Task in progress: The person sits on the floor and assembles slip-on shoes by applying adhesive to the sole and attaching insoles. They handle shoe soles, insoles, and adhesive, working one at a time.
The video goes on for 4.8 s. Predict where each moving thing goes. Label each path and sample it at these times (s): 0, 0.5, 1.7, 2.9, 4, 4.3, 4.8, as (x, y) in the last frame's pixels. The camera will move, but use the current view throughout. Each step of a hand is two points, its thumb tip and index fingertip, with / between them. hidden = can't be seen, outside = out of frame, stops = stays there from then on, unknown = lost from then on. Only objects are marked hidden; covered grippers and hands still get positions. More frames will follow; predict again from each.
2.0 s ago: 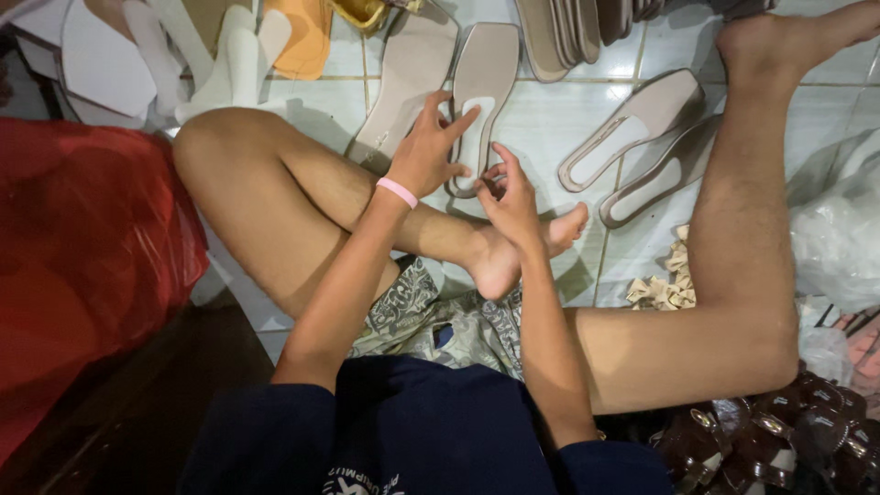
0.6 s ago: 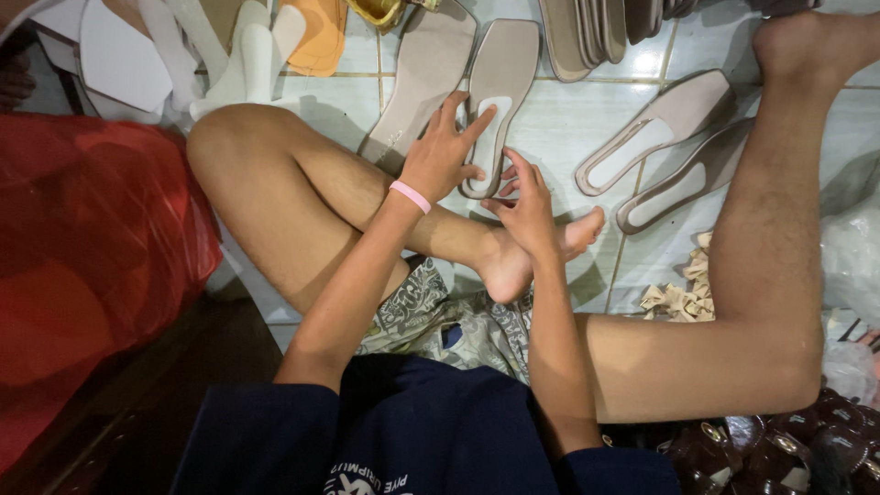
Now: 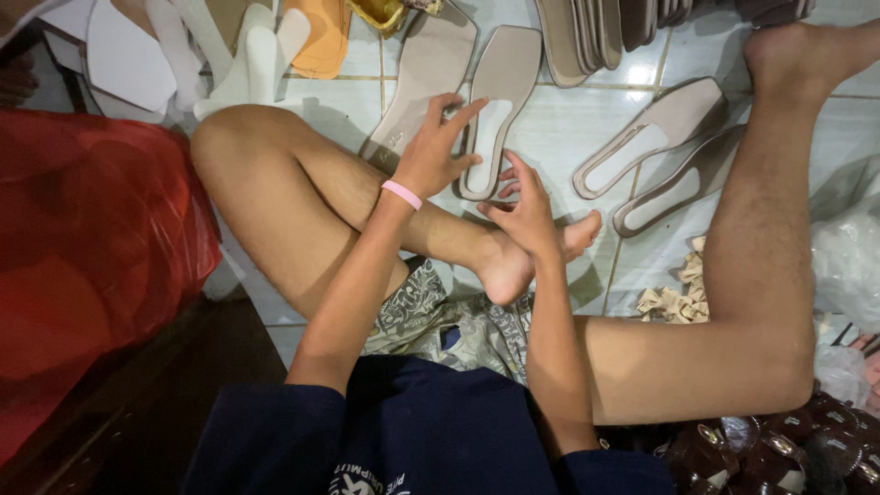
taupe sole with white pad: (498, 110) (502, 106) (498, 147) (602, 184) (531, 143) (526, 141) (514, 128)
taupe sole with white pad: (677, 184) (677, 184) (677, 184) (689, 199) (673, 181) (585, 175) (538, 145)
left hand: (478, 165)/(484, 99) (482, 173)/(494, 116) (470, 131)/(461, 101) (519, 140)/(512, 113) (488, 136)/(466, 99) (485, 137)/(466, 103) (472, 127)/(466, 107)
right hand: (479, 208)/(506, 151) (498, 184)/(513, 143) (496, 174)/(505, 144) (659, 189)/(699, 208) (640, 197)/(641, 193) (563, 202)/(576, 184) (517, 180)/(535, 155)

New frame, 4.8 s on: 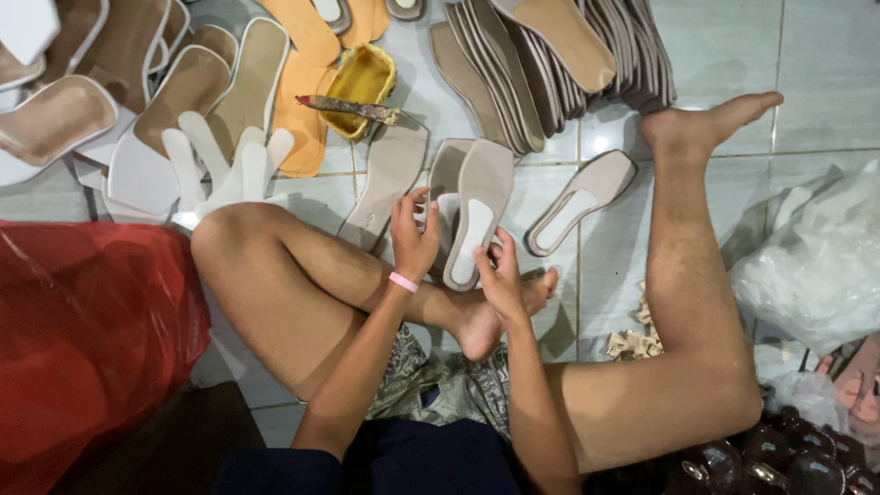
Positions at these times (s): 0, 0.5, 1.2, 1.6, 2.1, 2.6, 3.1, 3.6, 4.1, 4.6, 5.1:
taupe sole with white pad: (444, 199) (398, 196) stops
taupe sole with white pad: (478, 213) (433, 187) stops
taupe sole with tan insole: (557, 36) (557, 36) (559, 6) (542, 171) (468, 273) (470, 252) (472, 261) (467, 256) (463, 278) (461, 292) (462, 286)
left hand: (434, 206)/(427, 190) (426, 203)/(419, 188) (421, 192)/(418, 177) (470, 203)/(455, 147) (456, 251)/(451, 211) (464, 255)/(461, 225) (463, 250)/(460, 211) (471, 259)/(466, 214) (480, 252)/(476, 226) (470, 250)/(480, 214) (484, 255)/(481, 229)
right hand: (479, 247)/(492, 225) (508, 210)/(519, 195) (623, 59)/(623, 58) (611, 139)/(617, 117) (481, 248)/(491, 195) (485, 258)/(491, 231) (487, 257)/(502, 199) (501, 251)/(501, 229) (505, 249)/(504, 228) (511, 242)/(512, 218) (496, 261)/(502, 223)

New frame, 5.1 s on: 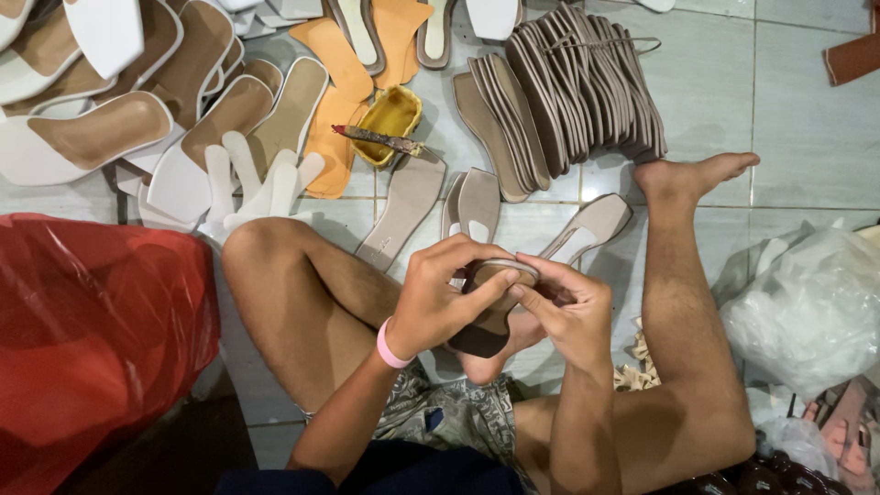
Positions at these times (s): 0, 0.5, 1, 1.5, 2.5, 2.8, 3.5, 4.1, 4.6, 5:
taupe sole with tan insole: (491, 305) (490, 316) (486, 323) (492, 322) (495, 297) (516, 282) (517, 267) (514, 265) (523, 242) (559, 136)
left hand: (511, 278)/(508, 256) (507, 277)/(511, 256) (495, 262)/(500, 247) (489, 255)/(494, 245) (501, 278)/(496, 235) (509, 298)/(504, 247) (499, 285)/(507, 258) (502, 264)/(489, 234) (457, 249)/(452, 232) (407, 243)/(406, 235)
right hand: (514, 289)/(520, 255) (516, 282)/(520, 258) (531, 270)/(521, 252) (521, 275)/(521, 252) (539, 274)/(542, 254) (552, 297)/(556, 285) (531, 309)/(543, 306) (537, 270)/(542, 246) (531, 259)/(534, 242) (566, 134)/(566, 127)

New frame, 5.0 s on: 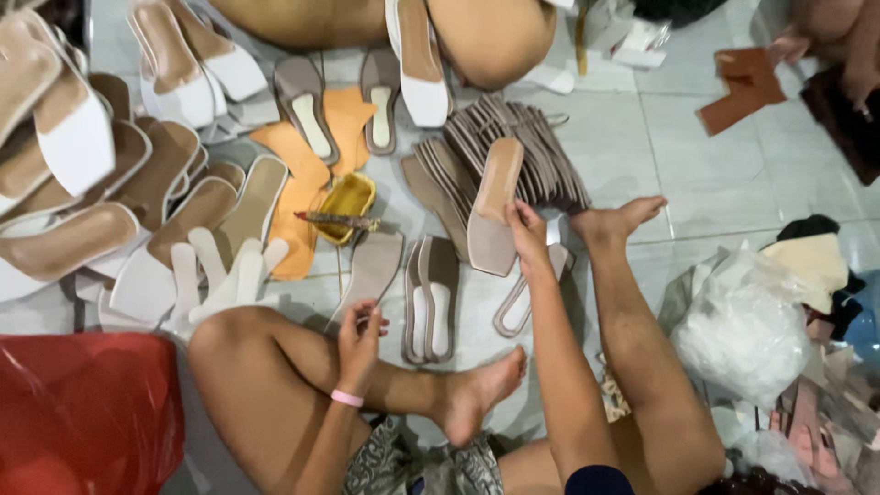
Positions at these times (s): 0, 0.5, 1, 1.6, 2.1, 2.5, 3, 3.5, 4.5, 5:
taupe sole with tan insole: (495, 205) (515, 165) stops
left hand: (378, 311)/(376, 304) (384, 308)/(378, 298) (391, 304)/(368, 283) (390, 305)/(361, 270) (407, 294)/(391, 275) (418, 301)/(402, 276) (422, 296)/(406, 273) (418, 289)/(403, 272) (426, 298)/(419, 284) (424, 302)/(421, 293)
right hand: (506, 198)/(506, 193) (524, 212)/(536, 197) (502, 291)/(494, 280) (527, 255)/(521, 244) (492, 263)/(498, 243) (490, 238)/(500, 217) (460, 304)/(467, 289) (452, 307)/(462, 290) (447, 310)/(456, 294) (459, 319)/(469, 305)

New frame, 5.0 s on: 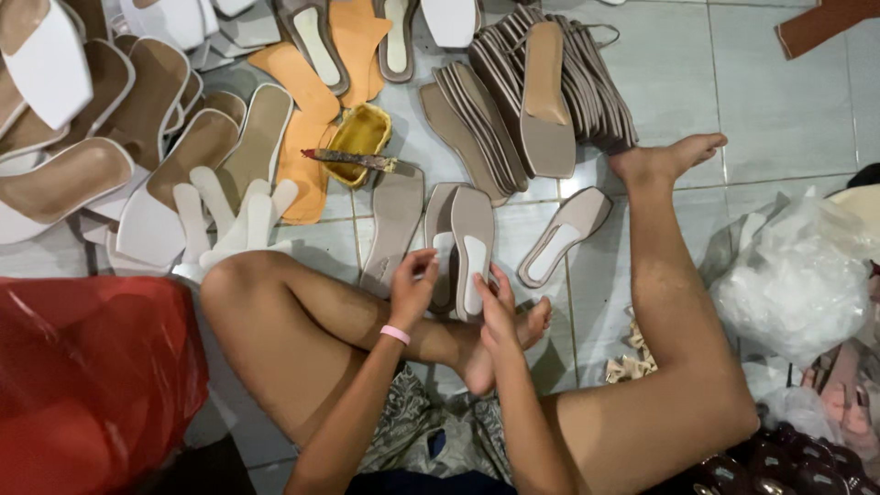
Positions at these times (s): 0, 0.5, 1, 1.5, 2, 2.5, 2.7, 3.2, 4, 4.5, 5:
taupe sole with white pad: (439, 241) (453, 235) (457, 238) (463, 228) (492, 248) (483, 257) stops
taupe sole with white pad: (473, 253) (506, 265) (575, 282) (596, 260) (614, 252) (606, 252) stops
plain taupe sole with logo: (392, 228) (392, 228) (392, 228) (392, 228) (392, 228) (398, 221) (400, 217) (405, 219) (408, 213) (412, 213) (415, 216)
red-tipped glue brush: (349, 158) (349, 158) (349, 158) (349, 158) (349, 158) (343, 148) (340, 147) (378, 137) (467, 139) (413, 125) (373, 121)
left hand: (440, 255)/(436, 245) (450, 263)/(416, 234) (454, 265)/(413, 229) (467, 269)/(424, 227) (477, 260)/(455, 225) (418, 258)/(384, 220) (411, 255)/(374, 208) (422, 264)/(385, 220) (429, 254)/(385, 212) stops
right hand: (476, 272)/(487, 257) (508, 291)/(522, 282) (579, 298)/(593, 301) (594, 271)/(619, 276) (734, 118)/(700, 120) (354, 145)/(352, 123) (346, 160)/(346, 128) (370, 148)/(382, 126) (468, 143)/(468, 136) (413, 128)/(411, 119) (372, 128)/(373, 118)

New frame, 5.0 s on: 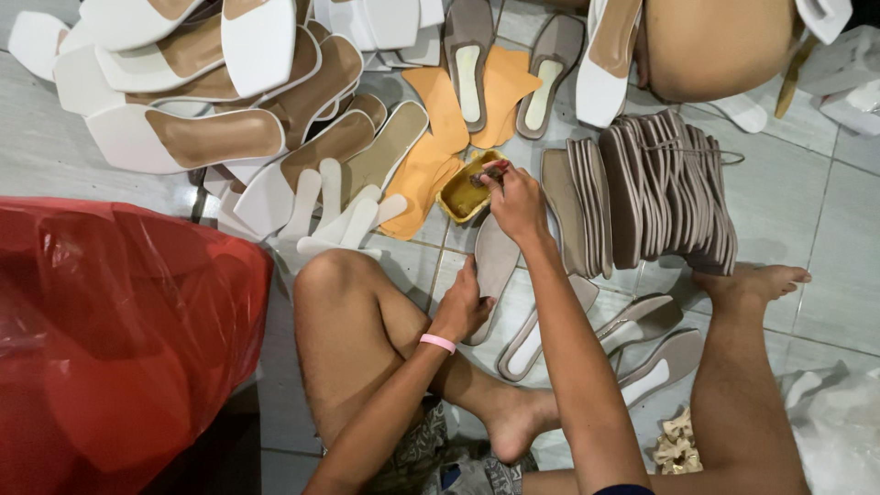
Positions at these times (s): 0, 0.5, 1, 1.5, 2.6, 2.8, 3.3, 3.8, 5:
plain taupe sole with logo: (491, 267) (496, 262) (498, 264) (499, 268) (502, 265) (503, 266) (500, 265) (499, 274) (499, 285)
red-tipped glue brush: (491, 173) (526, 170) (542, 167) (482, 184) (498, 178) (535, 167) (551, 167) (631, 179) (691, 210)
left hand: (492, 301)/(467, 254) (489, 301)/(471, 256) (489, 304)/(480, 263) (489, 306)/(483, 266) (492, 304)/(485, 269) (495, 306)/(485, 269) (490, 303)/(482, 272) (500, 311)/(476, 263) (489, 324)/(477, 272)
right hand: (487, 179)/(489, 169) (520, 173)/(524, 164) (536, 166)/(539, 157) (476, 190)/(476, 176) (495, 184)/(493, 171) (530, 172)/(533, 162) (547, 170)/(552, 161) (632, 180)/(636, 168) (694, 220)/(697, 200)

